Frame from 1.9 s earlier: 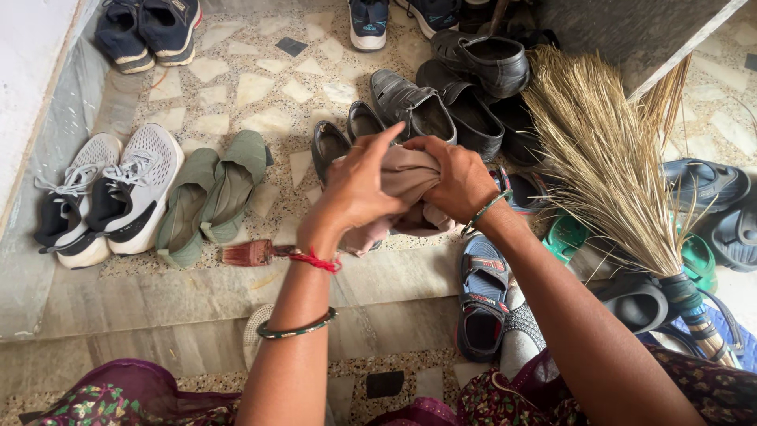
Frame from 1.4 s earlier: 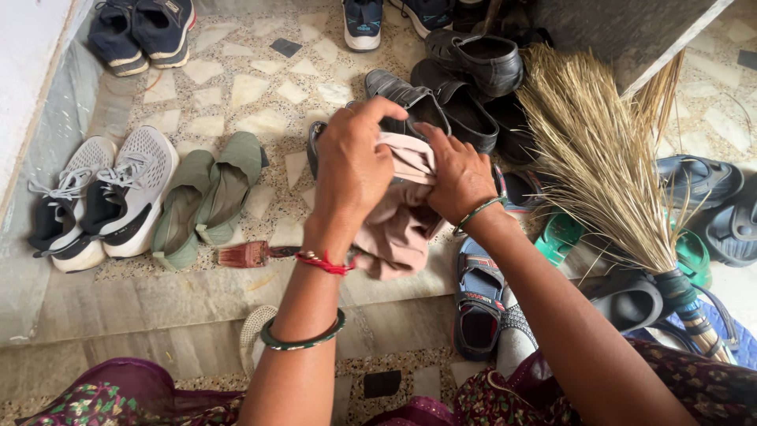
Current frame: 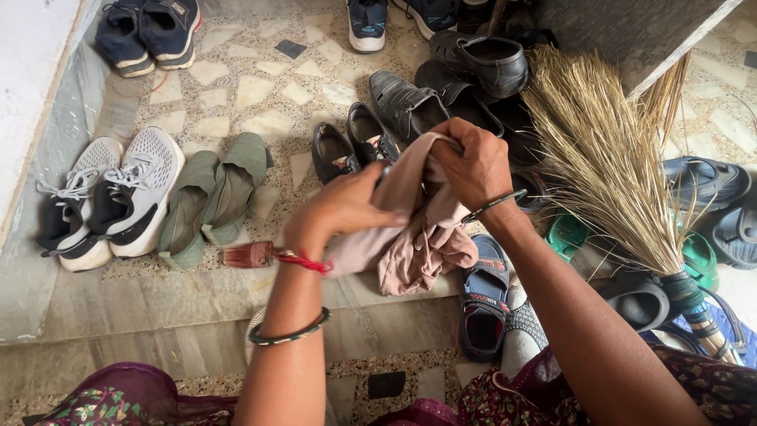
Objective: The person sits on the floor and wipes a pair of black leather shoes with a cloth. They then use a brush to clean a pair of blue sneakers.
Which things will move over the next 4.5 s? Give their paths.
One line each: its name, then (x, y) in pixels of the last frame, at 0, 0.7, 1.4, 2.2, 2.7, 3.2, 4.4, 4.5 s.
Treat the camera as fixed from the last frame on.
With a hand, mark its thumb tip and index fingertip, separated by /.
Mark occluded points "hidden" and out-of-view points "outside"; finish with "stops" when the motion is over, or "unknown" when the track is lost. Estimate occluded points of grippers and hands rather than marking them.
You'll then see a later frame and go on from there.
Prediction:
pink cloth: (408, 225) (411, 224) (401, 159) (449, 103) (418, 205) (394, 221) (394, 170) (392, 105)
left hand: (403, 222)/(376, 158) (393, 185)/(396, 181) (377, 105)/(402, 90) (316, 141)/(323, 142) (305, 139)/(312, 138) (308, 145)/(313, 144) (308, 148)/(314, 148) (309, 153)/(318, 155)
right hand: (438, 143)/(436, 133) (429, 152)/(445, 146) (388, 204)/(420, 122) (472, 142)/(514, 92) (449, 173)/(452, 152) (422, 229)/(413, 200) (428, 166)/(425, 127) (415, 161)/(413, 110)

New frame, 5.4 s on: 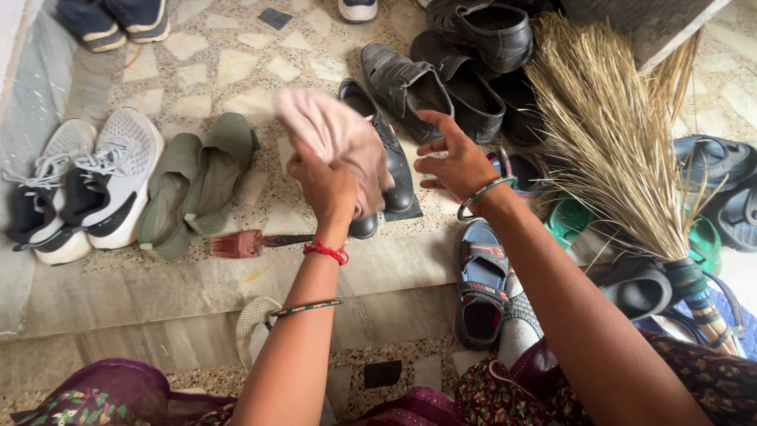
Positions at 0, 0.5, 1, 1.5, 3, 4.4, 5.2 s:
pink cloth: (341, 142) (385, 202) (360, 242) (391, 158) (369, 186) (372, 168) (412, 285)
left hand: (334, 164)/(289, 130) (355, 189)/(358, 169) (358, 210)/(348, 215) (378, 162)/(374, 123) (355, 189)/(360, 151) (354, 165)/(335, 134) (409, 269)/(407, 258)
right hand: (414, 170)/(417, 118) (420, 172)/(427, 126) (417, 175)/(419, 131) (443, 162)/(453, 128) (428, 166)/(434, 135) (435, 159)/(435, 130) (425, 177)/(422, 153)

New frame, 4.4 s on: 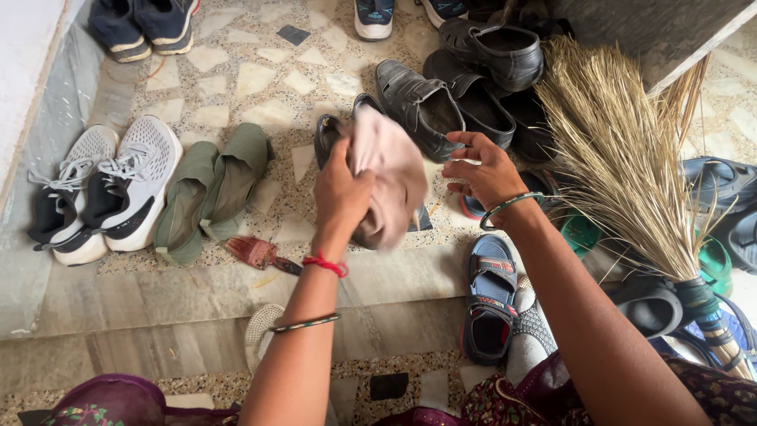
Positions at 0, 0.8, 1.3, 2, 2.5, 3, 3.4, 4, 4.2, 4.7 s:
pink cloth: (386, 175) (421, 292) (406, 301) stops
black leather lace-up shoe: (328, 142) (328, 142) (328, 142) (334, 210) (362, 275) (367, 64) (375, 52) outside outside outside
black leather lace-up shoe: (364, 106) (364, 106) (364, 106) (395, 198) (429, 264) (300, 57) (294, 57) (234, 5) outside outside
left hand: (367, 172)/(350, 140) (418, 276)/(417, 265) (338, 142)/(355, 126) (216, 222)/(232, 215) (224, 233)/(268, 208) (251, 156)/(263, 119) (280, 166)/(282, 132) (250, 41)/(274, 62) (193, 33)/(191, 43) (294, 126)/(288, 107)
right hand: (449, 167)/(449, 139) (438, 185)/(435, 161) (400, 200)/(393, 180) (363, 205)/(358, 180) (399, 262)/(394, 253) (368, 78)/(323, 71) (381, 131)/(391, 69) (326, 93)/(367, 60) (294, 96)/(299, 37) (586, 134)/(600, 89)

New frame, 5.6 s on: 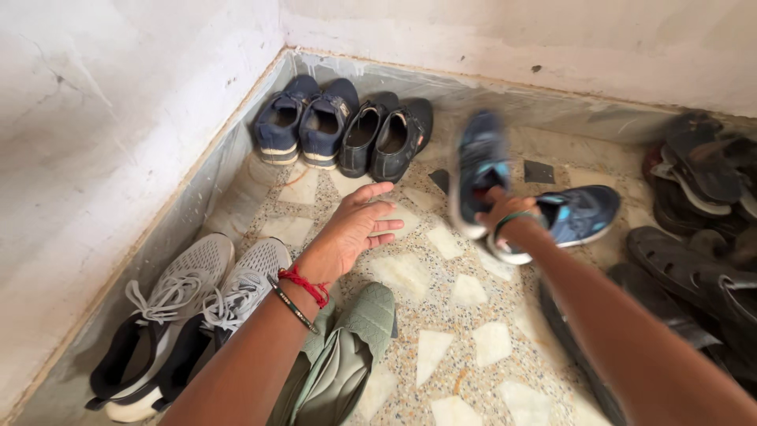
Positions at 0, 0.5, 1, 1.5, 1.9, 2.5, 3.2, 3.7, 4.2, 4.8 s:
blue sneaker with teal accents: (479, 169) (380, 253) (402, 256) (429, 264) stops
blue sneaker with teal accents: (565, 220) (434, 238) (442, 229) (461, 233) stops
red brush with dark handle: (324, 298) (324, 298) (324, 298) (324, 298) (346, 311) (334, 318) (400, 292) (374, 286) (378, 336) (355, 262)
left hand: (391, 206)/(392, 188) (367, 182)/(372, 167) (375, 174)/(375, 168) (351, 264)/(344, 271) (371, 304)/(354, 312) (362, 305)/(351, 317) (347, 268)/(351, 286) (340, 252)/(345, 265) (352, 278)/(344, 286) (335, 235)/(329, 240)
right hand: (474, 221)/(489, 201) (402, 293)/(412, 275) (444, 296)/(445, 269) (441, 257)/(431, 232) (447, 276)/(439, 254) (455, 267)/(449, 245) (471, 234)/(464, 211) (466, 235)/(458, 212) (461, 241)/(455, 221) (476, 237)/(470, 215)

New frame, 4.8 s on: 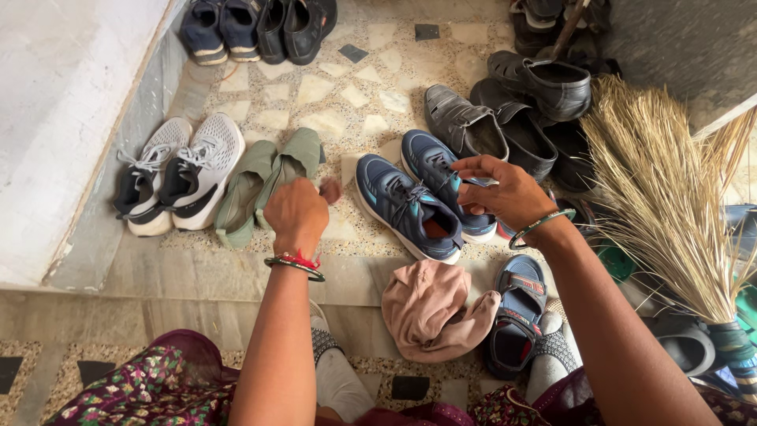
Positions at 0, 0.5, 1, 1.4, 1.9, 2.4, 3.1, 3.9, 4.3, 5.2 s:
blue sneaker with teal accents: (408, 208) (408, 208) (408, 208) (408, 208) (408, 208) (392, 194) (366, 177) stops
blue sneaker with teal accents: (442, 178) (442, 178) (442, 178) (442, 178) (442, 178) (445, 166) (413, 219) (416, 225) stops
red brush with dark handle: (328, 192) (402, 144) (489, 159) (514, 184) (542, 172) (575, 187) (521, 183) (424, 197) (440, 195) (467, 205)
left hand: (319, 192)/(314, 197) (376, 155)/(372, 157) (459, 152)/(453, 160) (479, 186)/(459, 154) (464, 203)/(457, 188) (459, 221)/(464, 200) (368, 231)/(366, 231) (382, 235)/(350, 199) (380, 238)/(349, 200) (377, 243)/(349, 206)
right hand: (461, 189)/(455, 168) (494, 195)/(489, 175) (504, 197)/(500, 162) (482, 184)/(494, 181) (533, 166)/(531, 171) (560, 185)/(555, 188) (496, 185)/(494, 184) (447, 201)/(442, 193) (458, 204)/(452, 198) (471, 194)/(476, 189)

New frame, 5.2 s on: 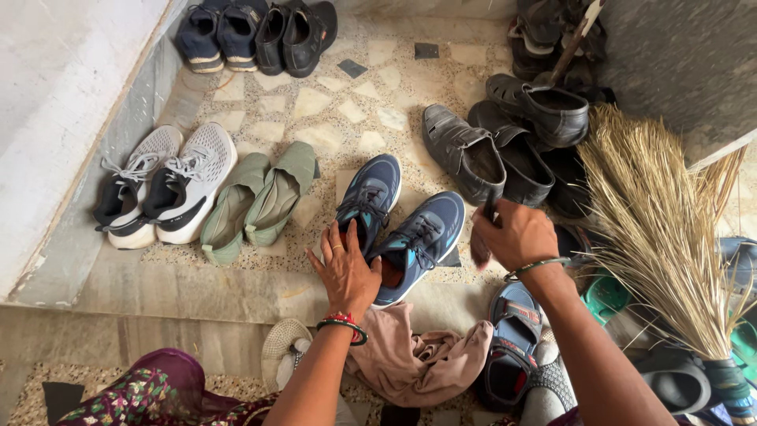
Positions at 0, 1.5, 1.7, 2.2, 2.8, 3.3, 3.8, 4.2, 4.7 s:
red brush with dark handle: (483, 234) (458, 220) (461, 215) (467, 205) (466, 218) (473, 204) (477, 210) (463, 214) (458, 225)
right hand: (475, 216)/(480, 212) (466, 209)/(468, 205) (466, 210)/(467, 207) (479, 201)/(475, 202) (477, 206)/(475, 208) (480, 200)/(472, 197) (483, 203)/(472, 206) (478, 206)/(462, 209) (465, 220)/(462, 220)

